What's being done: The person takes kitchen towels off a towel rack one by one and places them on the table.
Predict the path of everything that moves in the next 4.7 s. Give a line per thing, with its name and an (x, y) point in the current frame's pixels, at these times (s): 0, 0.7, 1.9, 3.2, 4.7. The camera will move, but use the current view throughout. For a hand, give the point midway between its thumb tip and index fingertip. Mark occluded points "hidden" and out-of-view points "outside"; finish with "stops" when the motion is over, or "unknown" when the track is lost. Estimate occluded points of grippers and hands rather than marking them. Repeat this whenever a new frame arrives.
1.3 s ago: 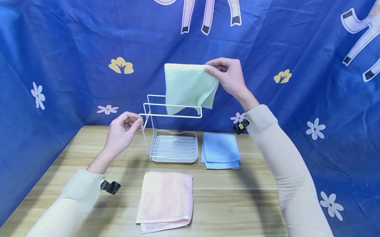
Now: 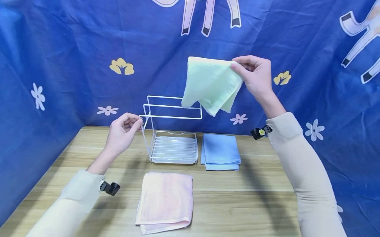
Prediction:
light green towel: (213, 83) (226, 103) (234, 155) (233, 197) (227, 202)
right hand: (222, 61) (235, 84) (237, 137) (235, 180) (225, 179)

